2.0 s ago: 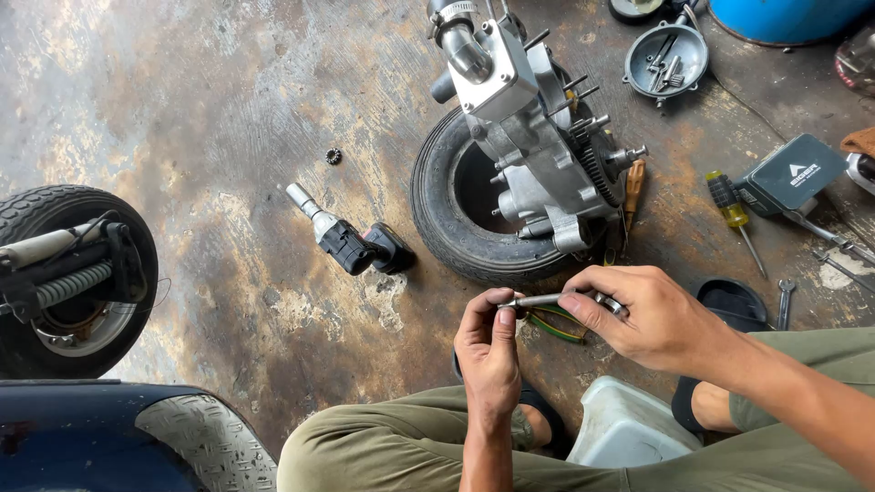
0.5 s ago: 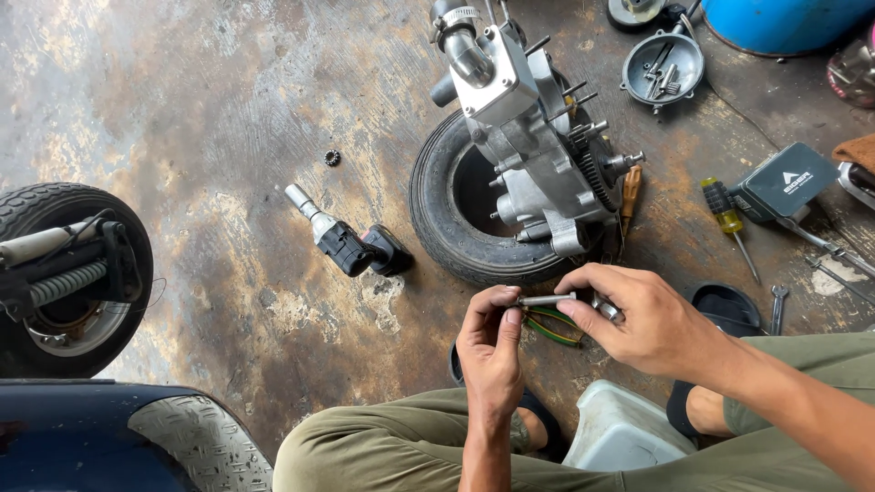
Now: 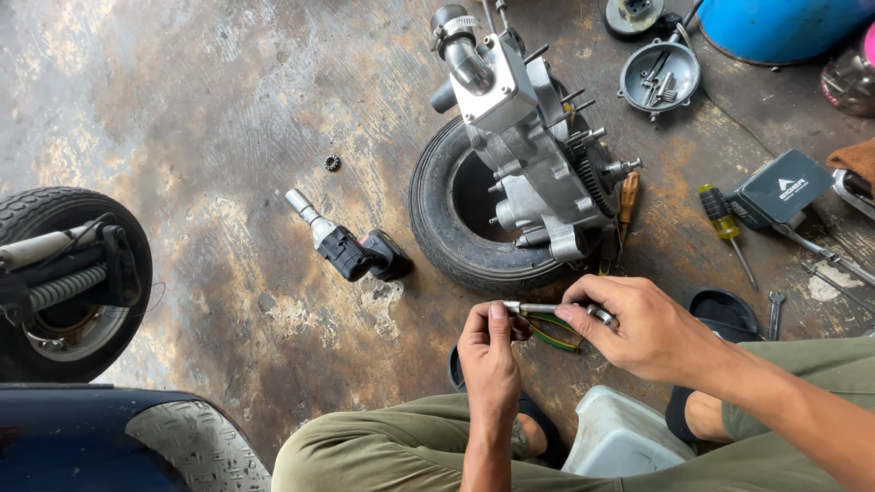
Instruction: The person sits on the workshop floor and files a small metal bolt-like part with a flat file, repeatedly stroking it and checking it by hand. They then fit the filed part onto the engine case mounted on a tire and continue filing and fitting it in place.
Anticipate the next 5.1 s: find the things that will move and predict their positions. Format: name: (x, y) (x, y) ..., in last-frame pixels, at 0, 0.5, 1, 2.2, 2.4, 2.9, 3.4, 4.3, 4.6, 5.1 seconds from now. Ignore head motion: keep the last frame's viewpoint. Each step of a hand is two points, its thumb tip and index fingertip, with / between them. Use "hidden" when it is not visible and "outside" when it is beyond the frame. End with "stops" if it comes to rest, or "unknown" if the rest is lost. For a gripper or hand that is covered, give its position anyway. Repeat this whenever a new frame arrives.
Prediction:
small steel nut: (511, 307) (518, 307) (520, 308) (515, 307) (513, 311) (529, 320) (514, 312) (509, 310) (514, 312) (519, 316)
left hand: (495, 309)/(515, 318) (511, 316)/(514, 300) (517, 319)/(514, 303) (517, 321)/(505, 296) (518, 325)/(504, 299) (539, 331)/(526, 313) (522, 321)/(510, 305) (516, 318)/(516, 298) (521, 317)/(524, 303) (528, 326)/(529, 302)
right hand: (568, 318)/(571, 319) (567, 317)/(568, 310) (570, 314)/(564, 305) (570, 317)/(566, 304) (566, 318)/(564, 309) (567, 323)/(553, 311) (565, 326)/(561, 308) (559, 322)/(559, 311) (564, 321)/(553, 305) (569, 325)/(556, 316)

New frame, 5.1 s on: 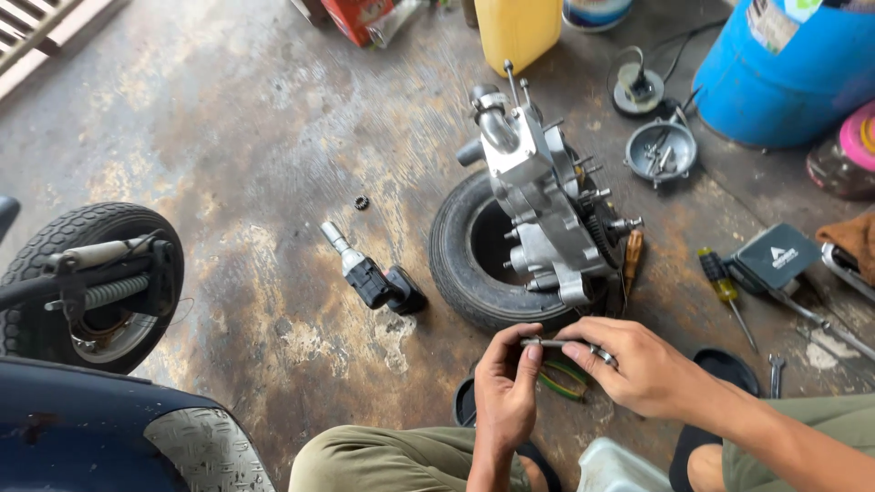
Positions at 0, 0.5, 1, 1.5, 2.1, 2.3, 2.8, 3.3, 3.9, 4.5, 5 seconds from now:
threaded metal stud: (551, 343) (553, 350) (575, 278) (574, 269) (560, 277) (552, 282) (568, 278) (559, 278) (560, 294) (560, 277) (559, 282)
small steel nut: (529, 342) hidden hidden hidden hidden hidden (542, 284) (534, 279) (536, 284) hidden hidden
long silver combination wrench: (603, 357) (611, 350) (640, 273) (628, 274) (622, 293) (615, 294) (605, 288) (601, 293) (606, 296) (600, 287) (601, 283)
left hand: (537, 352)/(539, 330) (542, 370)/(539, 354) (566, 294)/(562, 268) (562, 279)/(555, 265) (546, 292)/(540, 268) (540, 296)/(539, 272) (549, 301)/(550, 273) (546, 296)/(544, 273) (550, 302)/(538, 286) (543, 297)/(551, 275) (545, 293)/(548, 273)
right hand: (574, 353)/(563, 345) (574, 355)/(581, 354) (601, 279)/(599, 281) (592, 277)/(588, 268) (585, 292)/(566, 276) (574, 298)/(560, 284) (580, 293)/(556, 281) (559, 299)/(547, 288) (567, 311)/(559, 308) (558, 317)/(558, 301) (558, 313)/(559, 297)

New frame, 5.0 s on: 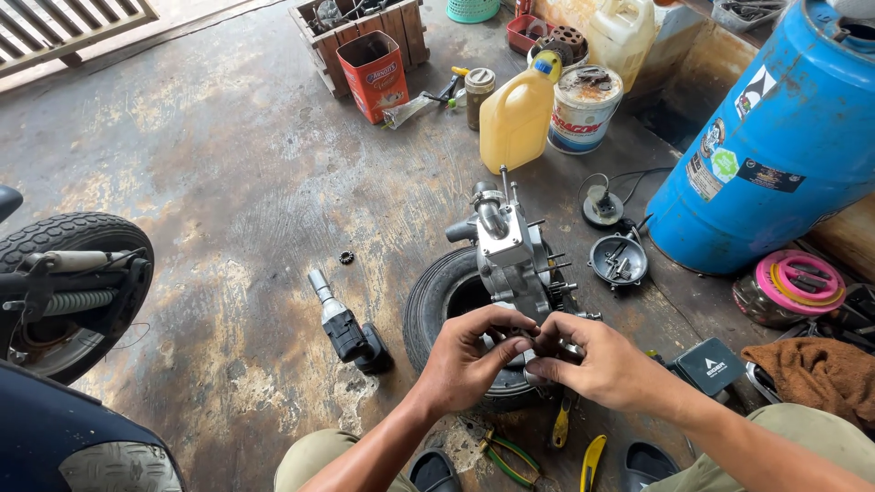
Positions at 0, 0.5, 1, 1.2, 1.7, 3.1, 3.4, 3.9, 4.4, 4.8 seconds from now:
threaded metal stud: (539, 342) (540, 341) (538, 339) (537, 341) (537, 344) (572, 320) (570, 320) (567, 324) (559, 335) (548, 340)
small steel nut: hidden hidden hidden hidden hidden (509, 336) (504, 334) (501, 320) (505, 337) (498, 338)
long silver combination wrench: (571, 350) (573, 352) (576, 351) (576, 350) (574, 351) (621, 342) (620, 342) (617, 345) (602, 352) (597, 354)
left hand: (528, 348)/(533, 331) (526, 344)/(529, 327) (528, 344)/(529, 325) (531, 345)/(530, 326) (529, 339)/(525, 322) (520, 346)/(530, 321) (518, 346)/(527, 317) (510, 333)/(521, 312) (532, 339)/(533, 328) (526, 337)/(527, 335)
right hand: (533, 371)/(534, 357) (543, 362)/(527, 350) (552, 359)/(528, 352) (541, 365)/(535, 357) (539, 364)/(536, 358) (582, 339)/(578, 318) (578, 340)/(574, 320) (577, 343)/(572, 321) (563, 343)/(552, 331) (558, 344)/(543, 334)

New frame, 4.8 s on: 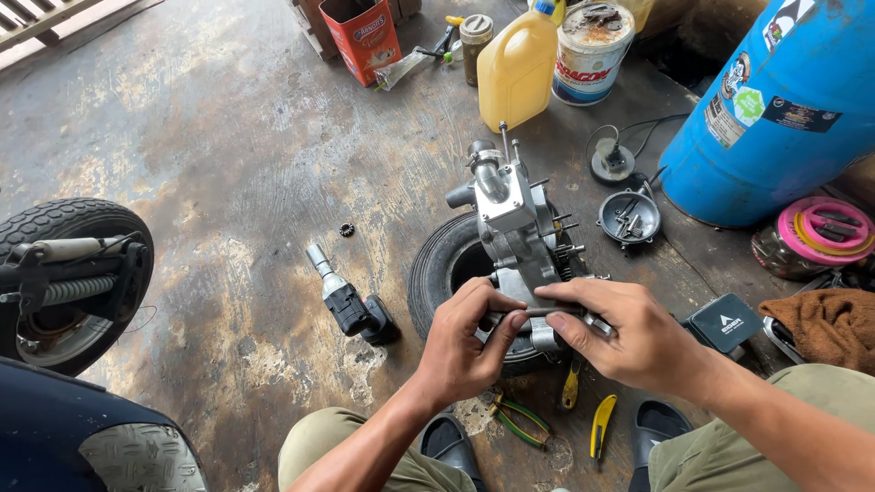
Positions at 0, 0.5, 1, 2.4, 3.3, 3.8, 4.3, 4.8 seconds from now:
threaded metal stud: (547, 312) (547, 305) (544, 305) (538, 324) (526, 325) (490, 292) (507, 286) (599, 299)
long silver combination wrench: (599, 324) (598, 318) (601, 319) (597, 328) (591, 321) (596, 296) (630, 317) (632, 350)
left hand: (523, 310)/(525, 307) (467, 276)/(494, 271) (524, 314)/(530, 300) (537, 335)/(543, 316) (531, 338)/(530, 320) (492, 304)/(499, 314) (514, 293)/(514, 317) (602, 307)/(605, 315)
right hand: (557, 316)/(541, 306) (554, 313)/(542, 303) (553, 317)/(539, 300) (550, 346)/(548, 330) (553, 326)/(536, 324) (568, 292)/(540, 286) (607, 293)/(589, 290) (619, 341)/(625, 334)

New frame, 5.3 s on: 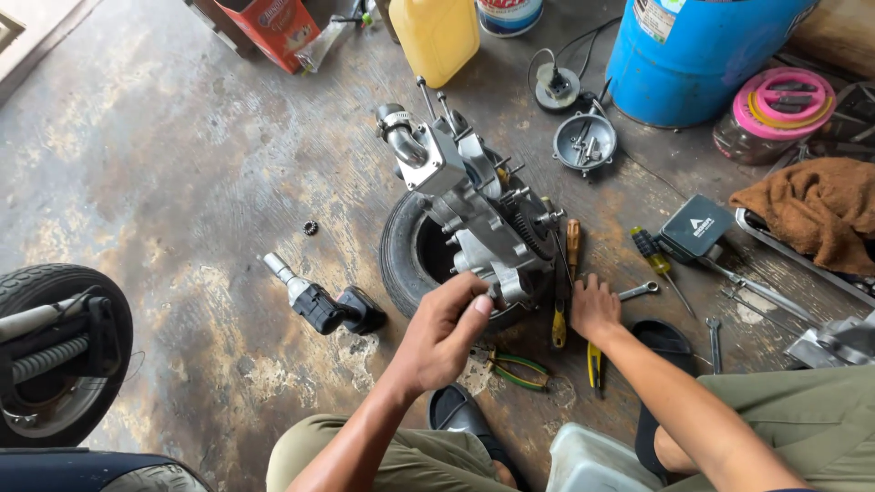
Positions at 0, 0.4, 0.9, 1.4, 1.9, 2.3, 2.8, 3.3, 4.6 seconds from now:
threaded metal stud: (489, 292) (489, 302) (467, 316) (445, 335) (380, 349) (374, 343) (361, 342) (365, 339) (378, 345)
flat file with yellow handle: (558, 292) (569, 268) (581, 314) (543, 376) (266, 420) (216, 369) (266, 363) (257, 366) (186, 368)
left hand: (485, 301)/(497, 306) (485, 311)/(495, 309) (462, 325)/(473, 325) (440, 344)/(461, 341) (374, 365)/(391, 342) (380, 353)/(378, 346) (370, 350)/(367, 348) (368, 349)/(369, 345) (377, 360)/(378, 352)
right hand: (578, 304)/(583, 286) (557, 317)/(574, 291) (580, 322)/(597, 314) (607, 364)/(596, 303) (474, 387)/(441, 325) (453, 385)/(409, 334) (474, 391)/(425, 352) (480, 390)/(432, 350) (440, 373)/(394, 333)

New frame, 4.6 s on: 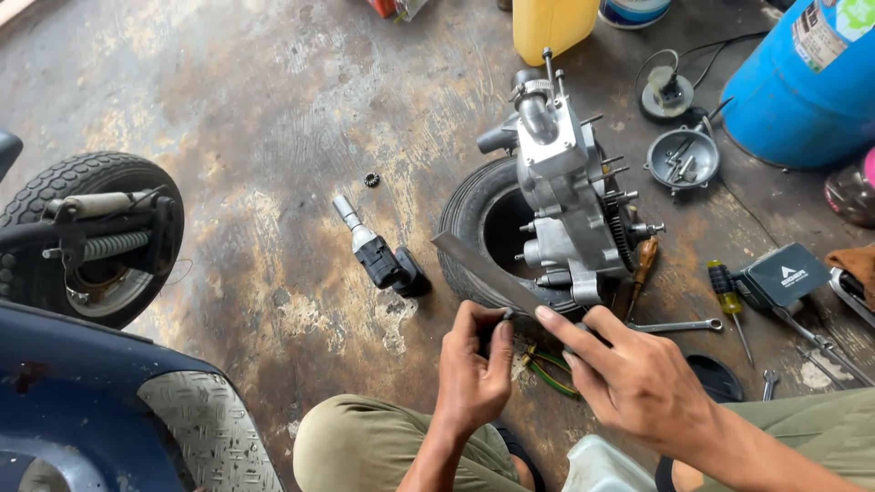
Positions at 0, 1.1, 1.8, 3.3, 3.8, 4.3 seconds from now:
flat file with yellow handle: (524, 297) (524, 302) (549, 327) (527, 324) (521, 323) (509, 308)
right hand: (577, 361)/(544, 307) (576, 365)/(545, 311) (614, 398)/(578, 339) (580, 381)/(545, 333) (574, 380)/(540, 331) (563, 365)/(529, 321)

